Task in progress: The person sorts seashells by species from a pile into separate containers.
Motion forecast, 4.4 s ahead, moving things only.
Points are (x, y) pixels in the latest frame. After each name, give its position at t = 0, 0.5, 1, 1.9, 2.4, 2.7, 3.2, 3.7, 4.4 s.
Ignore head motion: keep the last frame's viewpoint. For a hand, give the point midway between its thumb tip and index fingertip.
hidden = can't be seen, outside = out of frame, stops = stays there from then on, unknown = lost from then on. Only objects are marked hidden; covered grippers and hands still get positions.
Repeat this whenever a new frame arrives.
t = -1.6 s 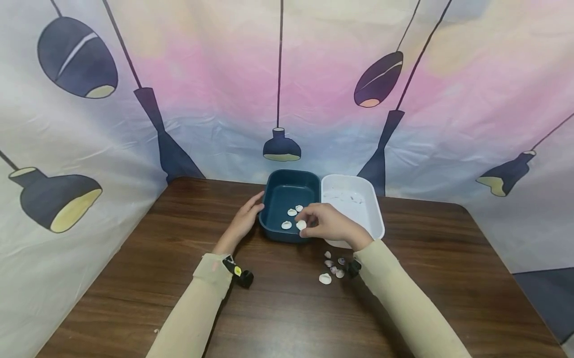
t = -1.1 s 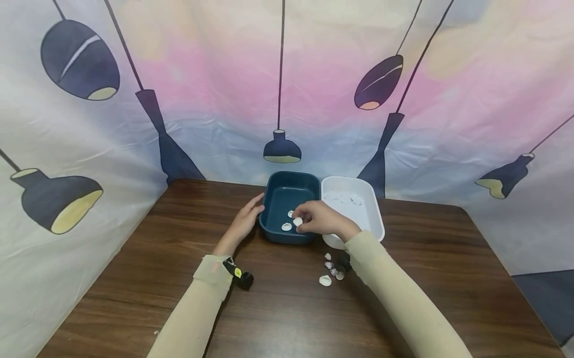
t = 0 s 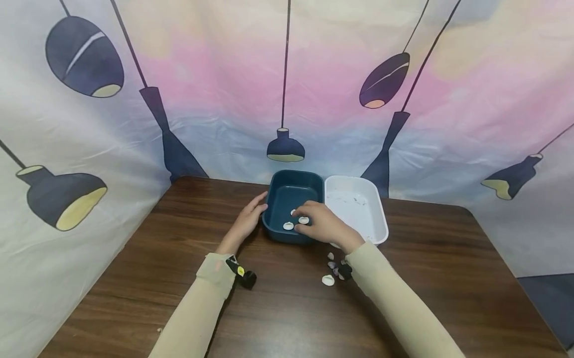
white clam shell: (328, 280) (328, 280) (328, 280) hidden hidden (326, 279) (324, 276) (321, 270) (313, 256)
right hand: (287, 223) (304, 233) (301, 254) (303, 288) (310, 280) (318, 281) (315, 282) (311, 273) (303, 257)

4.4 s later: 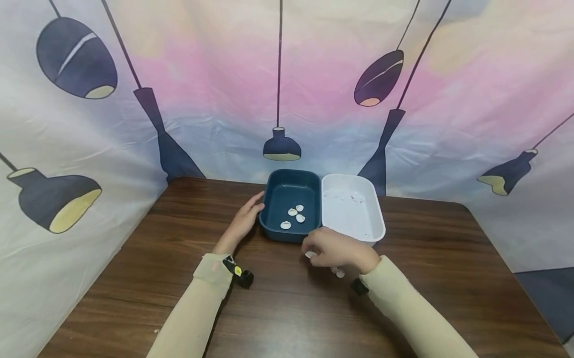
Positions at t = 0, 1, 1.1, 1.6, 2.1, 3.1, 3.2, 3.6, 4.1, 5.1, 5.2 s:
white clam shell: (310, 255) (305, 229) (304, 227) (303, 210) stops
right hand: (300, 256) (295, 231) (294, 227) (291, 211) (290, 213) (312, 248) (314, 251) (316, 256) (320, 265) (325, 267) (326, 267)

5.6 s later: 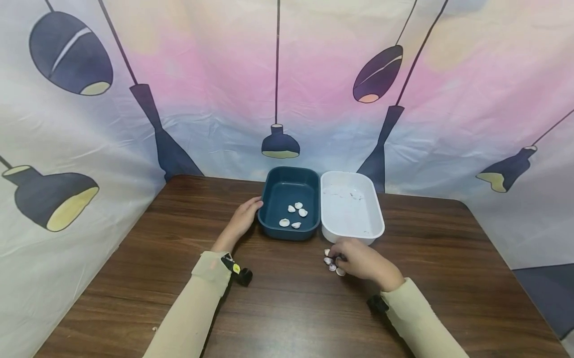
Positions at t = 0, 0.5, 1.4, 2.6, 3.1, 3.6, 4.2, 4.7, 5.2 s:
small purplish shell: hidden (339, 259) (339, 257) (340, 244) (341, 232) (341, 221) hidden hidden hidden
right hand: (327, 262) (327, 263) (326, 263) (332, 247) (334, 234) (333, 222) (321, 233) (312, 266) (306, 281)

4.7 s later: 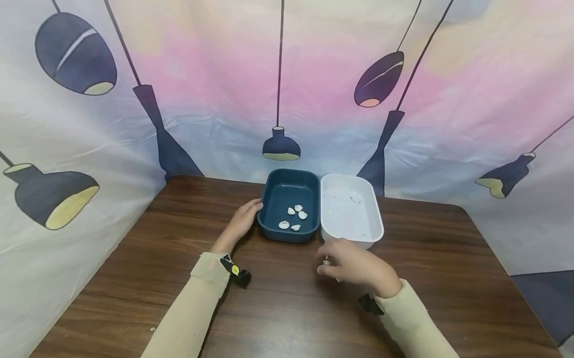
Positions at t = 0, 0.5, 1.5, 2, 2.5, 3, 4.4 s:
small purplish shell: (326, 263) hidden hidden hidden (325, 266) (324, 266) (331, 244)
right hand: (311, 268) (305, 283) (311, 297) (323, 285) (318, 273) (317, 272) (323, 248)

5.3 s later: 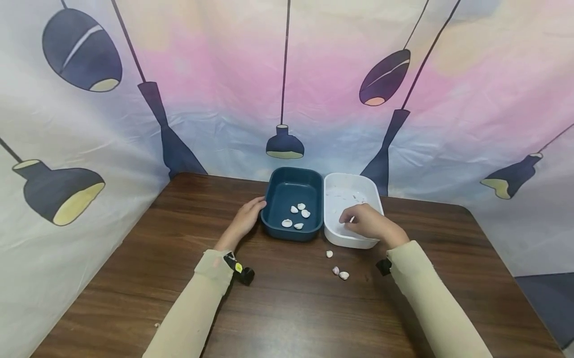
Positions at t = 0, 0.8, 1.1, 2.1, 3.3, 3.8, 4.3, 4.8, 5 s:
right hand: (337, 226) (337, 222) (336, 218) (324, 242) (311, 269) (317, 274) (320, 272) stops

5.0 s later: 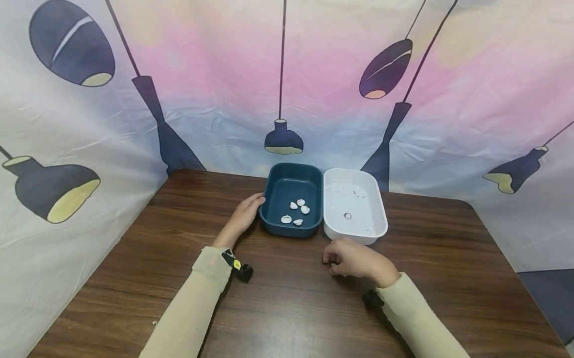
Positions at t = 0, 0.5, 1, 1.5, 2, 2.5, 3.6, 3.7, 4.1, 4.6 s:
small purplish shell: hidden (330, 265) (331, 256) (333, 247) (339, 230) (344, 221) (352, 218) stops
right hand: (321, 270) (321, 268) (324, 257) (326, 250) (333, 233) (337, 223) (323, 248) (322, 254) (324, 266) (329, 277)

